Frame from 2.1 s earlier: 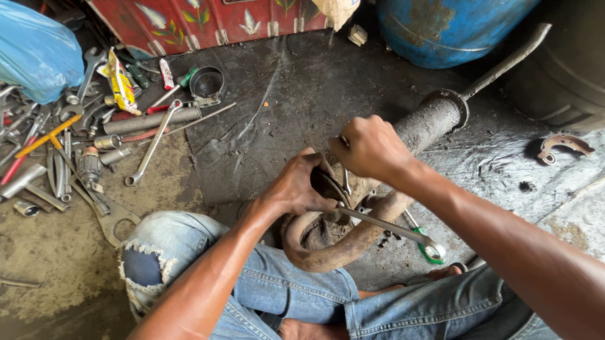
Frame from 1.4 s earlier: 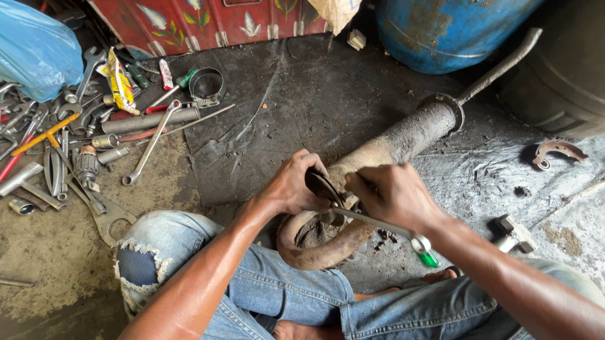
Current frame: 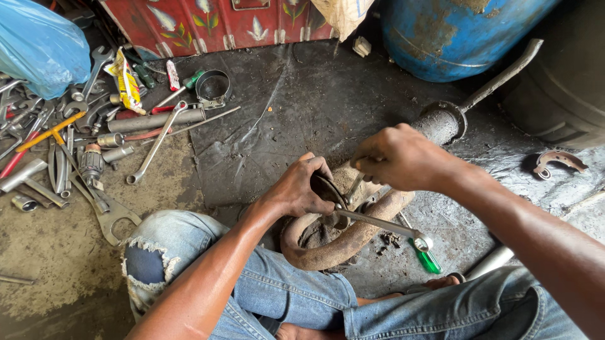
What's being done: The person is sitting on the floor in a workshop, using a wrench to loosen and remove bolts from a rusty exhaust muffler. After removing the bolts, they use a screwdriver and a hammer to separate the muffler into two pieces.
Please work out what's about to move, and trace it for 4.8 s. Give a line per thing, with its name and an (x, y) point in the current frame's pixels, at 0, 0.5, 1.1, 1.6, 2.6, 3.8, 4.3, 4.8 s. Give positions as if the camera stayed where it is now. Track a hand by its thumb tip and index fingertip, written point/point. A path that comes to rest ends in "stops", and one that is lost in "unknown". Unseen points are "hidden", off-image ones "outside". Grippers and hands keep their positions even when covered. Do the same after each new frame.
small steel wrench: (359, 179) (372, 201) (368, 179) (344, 175) (385, 178) (378, 199) (352, 179) (373, 203)
right hand: (356, 164)/(353, 163) (371, 202)/(376, 192) (373, 165)/(375, 168) (333, 148)/(344, 160) (401, 171)/(405, 174) (387, 194)/(388, 196) (342, 159)/(355, 164) (380, 196)/(377, 207)

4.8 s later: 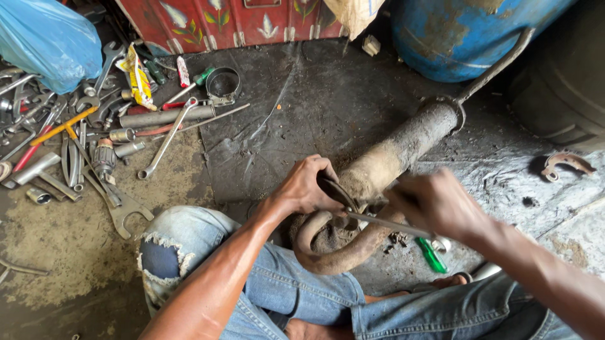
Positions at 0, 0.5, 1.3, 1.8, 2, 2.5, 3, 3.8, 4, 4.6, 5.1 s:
small steel wrench: (386, 199) (380, 178) (388, 206) (377, 179) (359, 175) (354, 177) (384, 180) (362, 173) (360, 173) (355, 177) (387, 204)
right hand: (393, 193)/(389, 203) (381, 165)/(385, 170) (395, 202)/(396, 207) (378, 164)/(384, 169) (348, 152)/(360, 159) (343, 151)/(360, 165) (390, 164)/(395, 166) (354, 153)/(365, 157) (351, 152)/(372, 162) (342, 154)/(361, 167) (398, 198)/(397, 204)

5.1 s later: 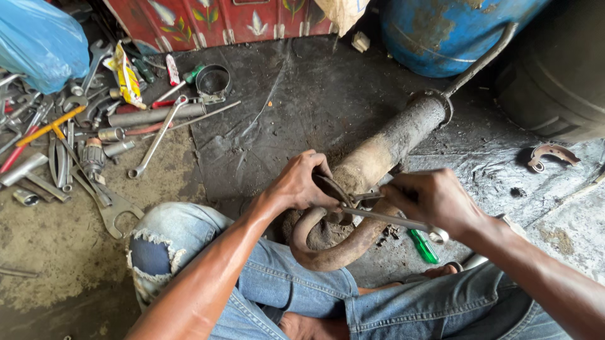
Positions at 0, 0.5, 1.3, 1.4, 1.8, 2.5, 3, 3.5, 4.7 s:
small steel wrench: (378, 195) (356, 170) (388, 190) (385, 179) (351, 171) (370, 171) (348, 173) (381, 202) (353, 179)
long silver ring spanner: (392, 220) (394, 220) (397, 228) (396, 228) (399, 227) (393, 224) (395, 224) stops
right hand: (389, 190)/(389, 196) (345, 150)/(350, 150) (404, 181)/(401, 182) (395, 167)/(393, 169) (337, 149)/(350, 151) (368, 152)/(375, 159) (335, 151)/(348, 161) (389, 197)/(387, 199) (344, 158)/(355, 168)

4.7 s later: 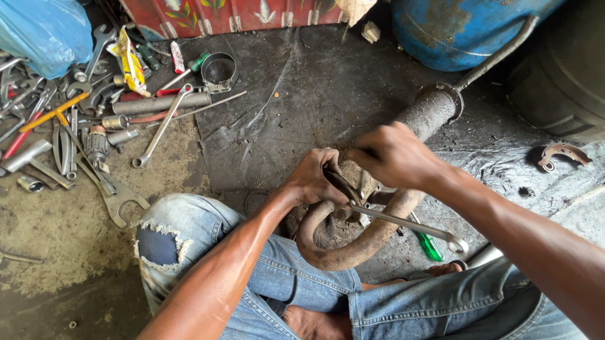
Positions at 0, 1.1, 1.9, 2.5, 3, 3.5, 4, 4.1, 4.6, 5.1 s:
small steel wrench: (363, 176) (358, 169) (391, 196) (365, 170) (358, 169) (381, 173) (367, 169) (364, 169) (361, 172) (388, 200)
right hand: (354, 154)/(365, 164) (344, 144)/(364, 152) (409, 193)/(407, 192) (354, 145)/(367, 151) (343, 139)/(361, 153) (379, 150)/(387, 163) (358, 144)/(364, 149) (353, 145)/(362, 152) (350, 146)/(365, 160) (397, 194)/(395, 193)

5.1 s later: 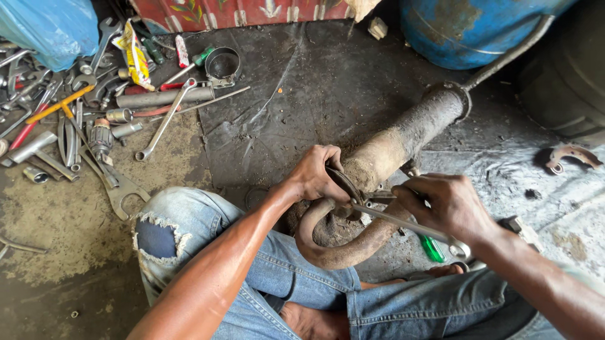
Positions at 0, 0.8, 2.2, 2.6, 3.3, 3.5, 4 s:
small steel wrench: (389, 196) (360, 166) (365, 172) (390, 179) (359, 168) (355, 165) (383, 191)
right hand: (399, 190)/(397, 190) (348, 142)/(359, 144) (361, 152)/(366, 159) (408, 175)/(406, 174) (348, 146)/(371, 154) (344, 140)/(364, 154) (395, 185)/(393, 191)

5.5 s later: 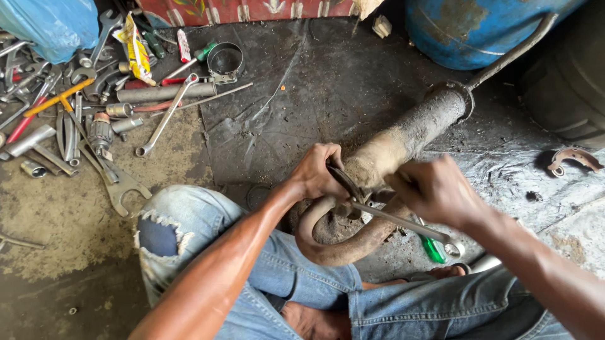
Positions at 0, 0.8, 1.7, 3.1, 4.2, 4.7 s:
small steel wrench: (389, 187) (366, 167) (389, 194) (394, 195) (365, 169) (375, 176)
long silver ring spanner: (406, 223) (411, 226) (411, 223) (416, 224) (404, 224) (419, 229)
right hand: (390, 180)/(401, 195) (358, 142)/(376, 155) (392, 197)/(395, 196) (397, 188)/(402, 194) (355, 144)/(367, 153) (371, 151)/(384, 169)

